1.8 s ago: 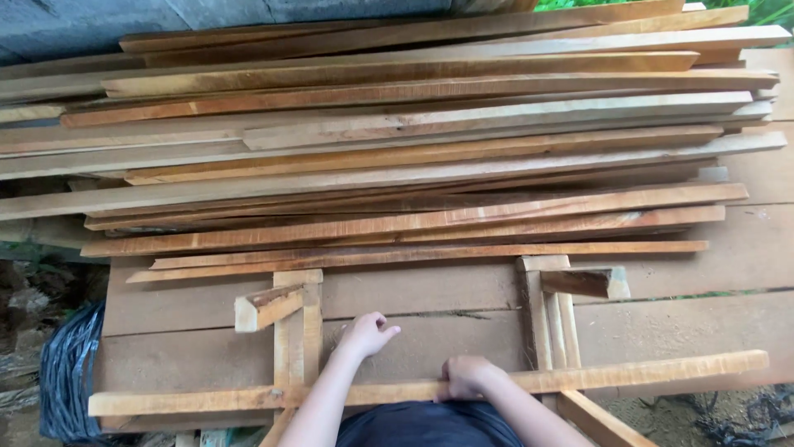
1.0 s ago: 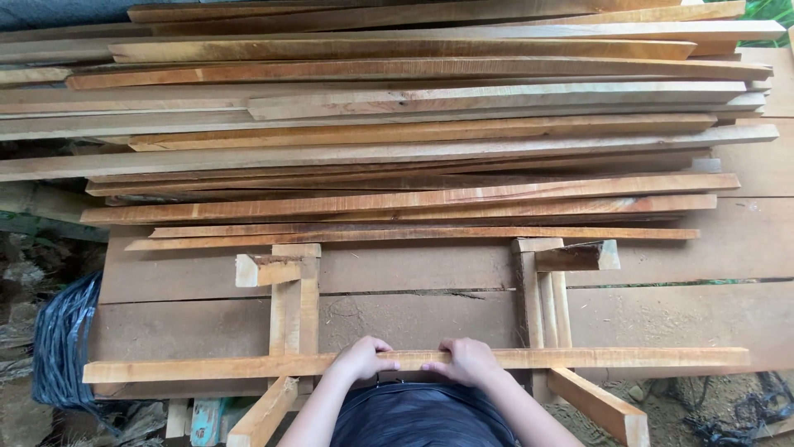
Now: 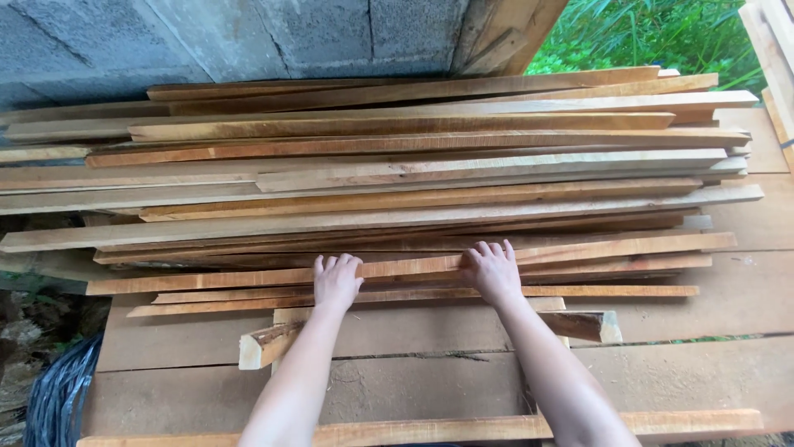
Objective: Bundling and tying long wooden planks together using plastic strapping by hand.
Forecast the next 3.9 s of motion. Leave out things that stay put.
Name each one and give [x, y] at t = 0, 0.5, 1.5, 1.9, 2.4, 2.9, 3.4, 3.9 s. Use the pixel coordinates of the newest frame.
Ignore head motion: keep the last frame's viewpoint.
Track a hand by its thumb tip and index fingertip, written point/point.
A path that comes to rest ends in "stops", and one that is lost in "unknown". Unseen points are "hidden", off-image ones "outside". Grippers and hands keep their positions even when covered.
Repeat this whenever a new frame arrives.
long orange-brown plank with saw marks: [416, 266] [425, 309] [410, 391] [410, 412] [409, 405] [409, 406] [413, 406] [418, 402]
left hand: [361, 279]/[356, 258] [345, 321]/[344, 293] [367, 394]/[352, 366] [375, 427]/[354, 387] [382, 428]/[369, 385] [382, 430]/[371, 379] [388, 430]/[376, 385] [386, 430]/[367, 378]
right hand: [465, 269]/[472, 247] [504, 312]/[508, 284] [452, 392]/[467, 367] [448, 413]/[465, 384] [425, 415]/[445, 388] [433, 404]/[447, 385] [425, 413]/[451, 396] [431, 408]/[460, 392]

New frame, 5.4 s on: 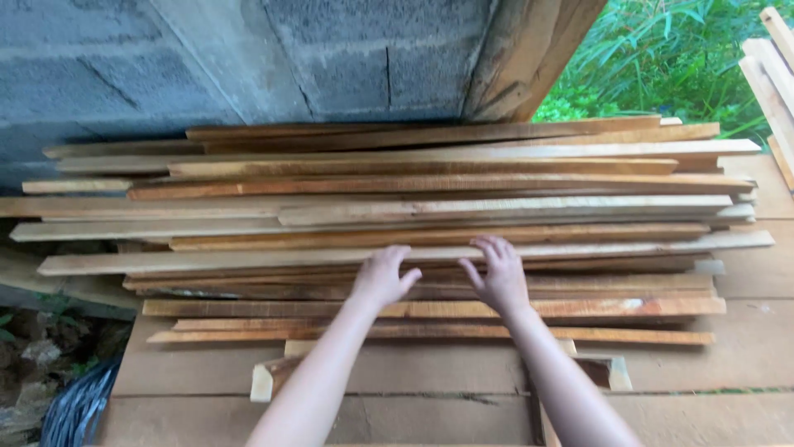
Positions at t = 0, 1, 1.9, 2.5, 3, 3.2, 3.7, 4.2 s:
shorter yellow-brown plank: [422, 168] [414, 179] [434, 419] [421, 384] [421, 386] [423, 398] [423, 425] [422, 418]
left hand: [420, 274]/[406, 249] [378, 202]/[354, 173] [374, 428]/[366, 386] [372, 387]/[364, 362] outside/[407, 437] outside/[407, 433] outside/[405, 440] outside/[405, 443]
right hand: [460, 263]/[474, 245] [466, 196]/[496, 173] [510, 421]/[526, 381] [468, 388]/[484, 361] [441, 387]/[448, 366] [449, 396]/[451, 378] [433, 420]/[445, 399] [424, 425]/[439, 405]

